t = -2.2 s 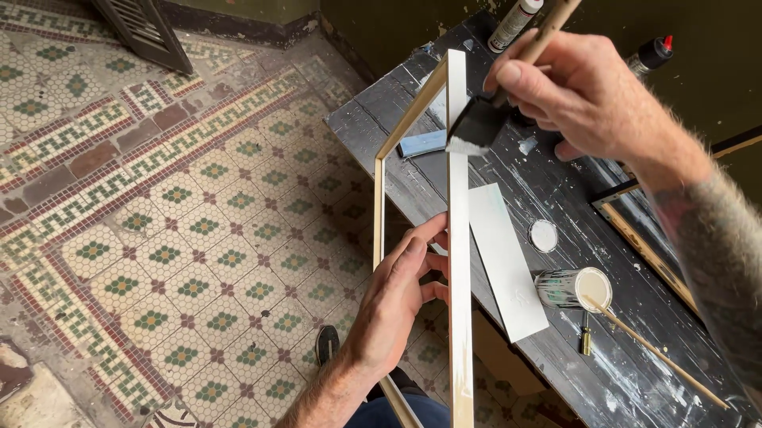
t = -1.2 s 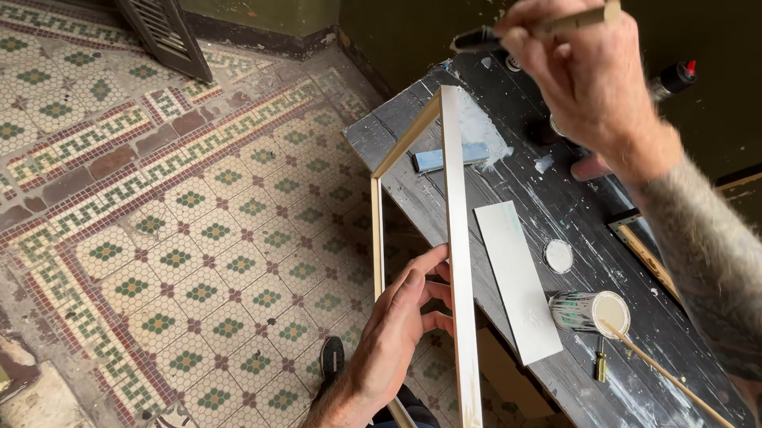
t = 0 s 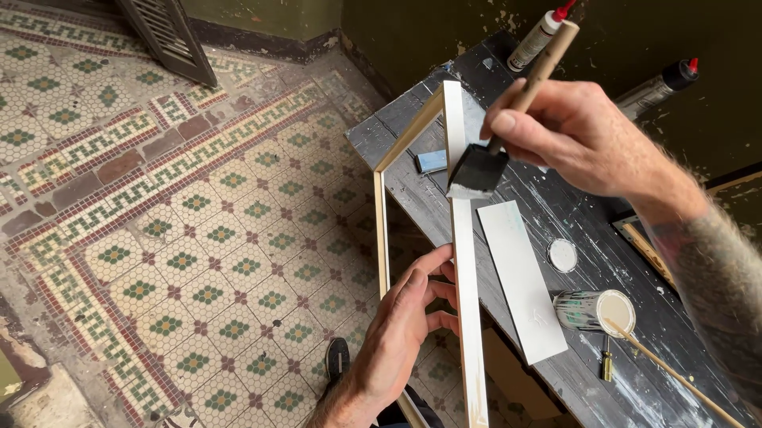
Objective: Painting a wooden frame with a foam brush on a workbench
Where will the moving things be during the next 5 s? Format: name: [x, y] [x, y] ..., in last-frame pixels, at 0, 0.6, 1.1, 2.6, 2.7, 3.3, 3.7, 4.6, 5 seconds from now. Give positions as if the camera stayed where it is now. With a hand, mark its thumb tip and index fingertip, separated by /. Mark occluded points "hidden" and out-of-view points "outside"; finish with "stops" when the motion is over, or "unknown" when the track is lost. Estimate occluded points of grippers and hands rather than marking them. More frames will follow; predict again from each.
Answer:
wooden frame: [464, 259] [467, 254] [483, 255] [496, 254] [494, 255] [496, 258] [486, 257] [480, 231] [495, 240]
foam brush: [508, 122] [533, 194] [576, 105] [604, 124] [636, 108] [532, 28] [522, 21] [558, 414] [650, 293]
left hand: [416, 272]/[461, 248] [419, 267]/[463, 241] [438, 267]/[479, 244] [448, 270]/[493, 245] [445, 270]/[491, 244] [446, 277]/[490, 252] [432, 278]/[479, 252] [421, 216]/[469, 194] [443, 218]/[481, 189]
right hand: [504, 107]/[492, 118] [527, 176]/[519, 168] [541, 100]/[542, 111] [596, 107]/[580, 116] [624, 97]/[594, 111] outside/[537, 24] outside/[530, 31] outside/[547, 426] [614, 321]/[607, 318]

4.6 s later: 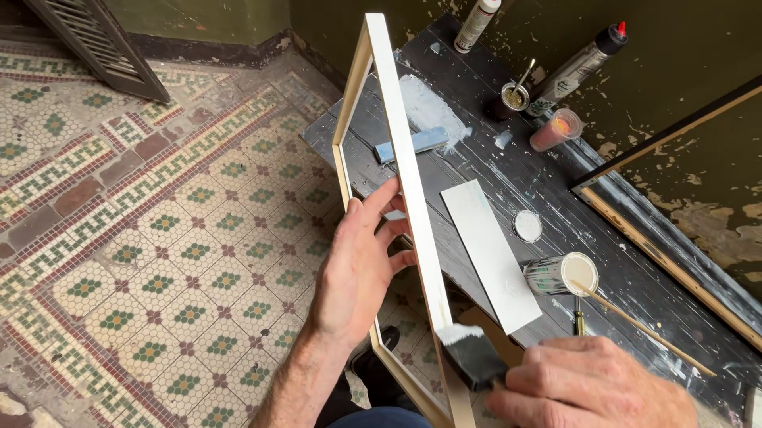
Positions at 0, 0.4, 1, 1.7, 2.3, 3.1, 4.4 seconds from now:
wooden frame: [417, 214] [430, 222] [430, 217] [428, 221] [458, 250] [484, 243] [456, 215]
foam brush: [494, 377] [566, 252] [564, 299] [552, 305] [555, 288] [606, 271] [592, 337]
left hand: [352, 207]/[407, 180] [371, 207]/[416, 173] [394, 218]/[403, 171] [401, 229]/[403, 172] [446, 247]/[458, 205] [466, 246]/[473, 208] [436, 214]/[437, 175]
right hand: [511, 424]/[486, 389] [537, 283]/[533, 281] [544, 300]/[547, 304] [550, 301]/[553, 305] [548, 282]/[545, 289] [583, 251]/[597, 268] [555, 349]/[561, 347]

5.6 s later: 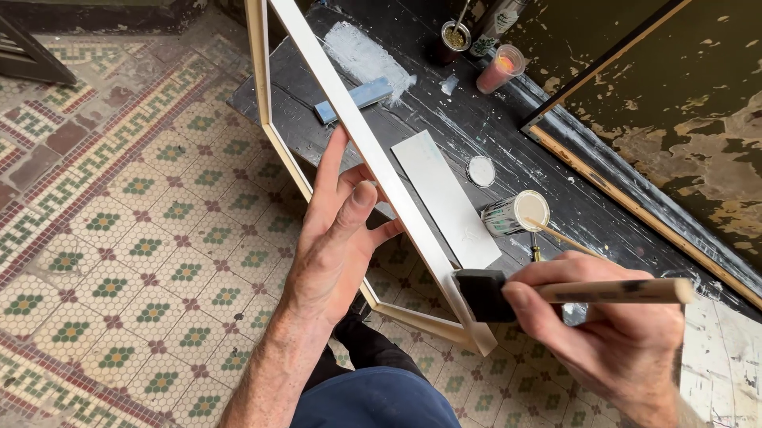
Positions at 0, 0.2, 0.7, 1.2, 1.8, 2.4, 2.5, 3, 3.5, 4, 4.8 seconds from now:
wooden frame: [379, 164] [377, 164] [383, 164] [391, 173] [374, 165] [382, 170] [381, 167] [382, 163] [369, 153] [352, 177] [358, 179]
foam brush: [554, 294] [553, 292] [545, 296] [560, 300] [490, 365] [469, 122] [460, 171] [461, 206] [561, 329] [499, 232] [515, 255]
left hand: [364, 190]/[345, 128] [361, 190]/[342, 130] [363, 190]/[346, 129] [365, 190]/[360, 126] [340, 184]/[346, 124] [337, 186]/[358, 129] [335, 183]/[359, 127] [334, 168]/[357, 113] [328, 171]/[338, 118] [339, 185]/[321, 156] [350, 196]/[331, 167]
right hand: [521, 293]/[538, 303] [515, 294]/[533, 305] [516, 290]/[534, 309] [547, 295]/[532, 297] [510, 408]/[487, 380] [431, 136]/[434, 125] [444, 184]/[439, 160] [452, 223]/[439, 196] [558, 365]/[563, 370] [494, 230]/[494, 233] [517, 249]/[509, 253]

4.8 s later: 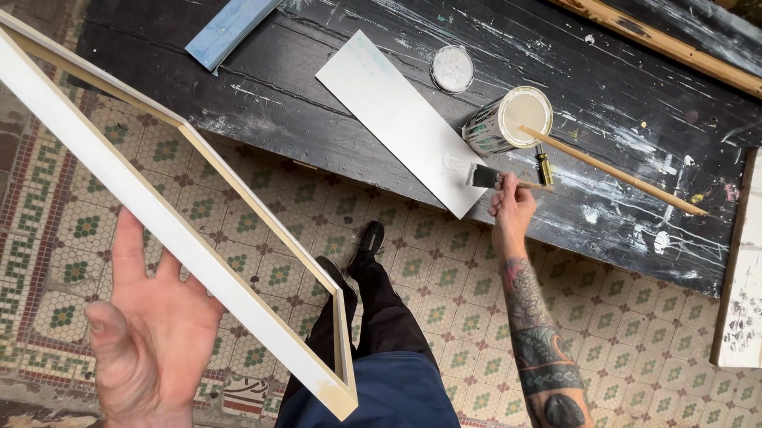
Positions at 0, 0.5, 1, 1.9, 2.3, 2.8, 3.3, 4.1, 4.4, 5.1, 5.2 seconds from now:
wooden frame: [161, 226] [150, 237] [38, 356] [67, 398] [63, 411] [39, 401] [52, 392] [43, 381] [43, 379] [37, 389] [28, 392]
foam brush: [506, 181] [501, 265] outside outside outside outside outside outside outside outside outside
left hand: [94, 310]/[130, 204] [91, 361]/[130, 206] outside/[31, 224] outside/[9, 227] outside/[10, 229] outside outside outside outside outside outside
right hand: [507, 173]/[498, 179] [508, 246]/[481, 255] outside outside outside outside outside outside outside outside outside

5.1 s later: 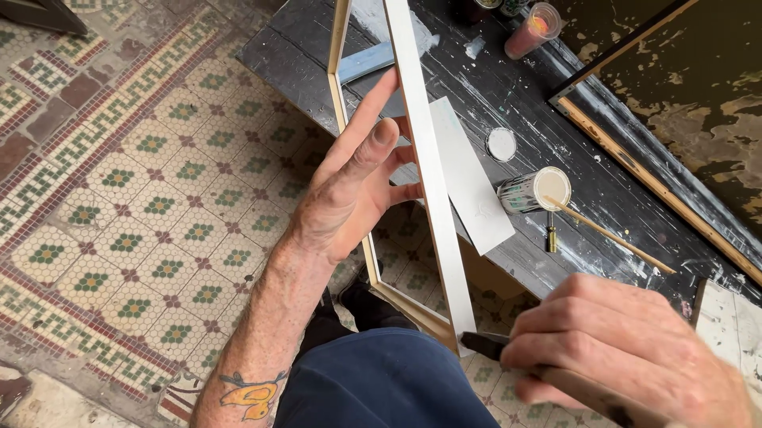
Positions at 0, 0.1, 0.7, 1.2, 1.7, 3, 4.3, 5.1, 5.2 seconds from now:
wooden frame: [425, 149] [420, 149] [425, 150] [423, 151] [423, 146] [434, 135] [397, 116] [317, 86] [310, 91]
foam brush: [548, 372] [588, 367] [574, 311] [564, 277] [544, 279] [515, 320] hidden [449, 227] [424, 234]
left hand: [383, 134]/[397, 74] [380, 134]/[395, 74] [383, 133]/[400, 74] [383, 135]/[396, 74] [381, 134]/[400, 76] [396, 116]/[413, 66] [350, 166]/[391, 121] outside/[305, 1] [261, 2]/[299, 3]
right hand: [523, 377]/[519, 357] [528, 387]/[513, 357] [520, 328]/[504, 307] [509, 295]/[498, 270] [516, 288]/[504, 256] [530, 377]/[501, 339] outside [411, 273]/[434, 242] [379, 312]/[413, 259]

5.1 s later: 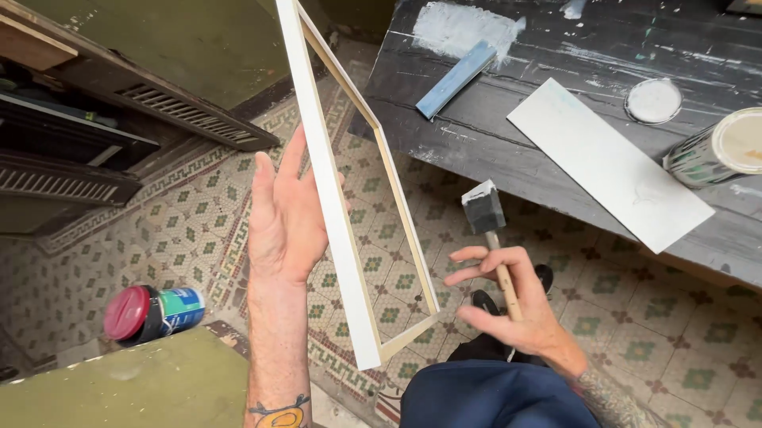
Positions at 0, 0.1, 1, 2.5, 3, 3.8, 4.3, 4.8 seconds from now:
wooden frame: [327, 184] [325, 189] [286, 199] hidden hidden [380, 273] [410, 275] [450, 285]
foam brush: [497, 256] [464, 269] [404, 287] [745, 223] [685, 183] [721, 212] [680, 208] [500, 194]
left hand: [263, 163]/[312, 125] [259, 166]/[307, 130] [218, 159]/[278, 131] unknown
right hand: [462, 308]/[481, 274] [429, 347]/[453, 296] [375, 356]/[398, 320] [742, 217]/[733, 224] [680, 182]/[681, 189] [726, 210]/[715, 208] [703, 206]/[701, 221] [480, 197]/[480, 192]

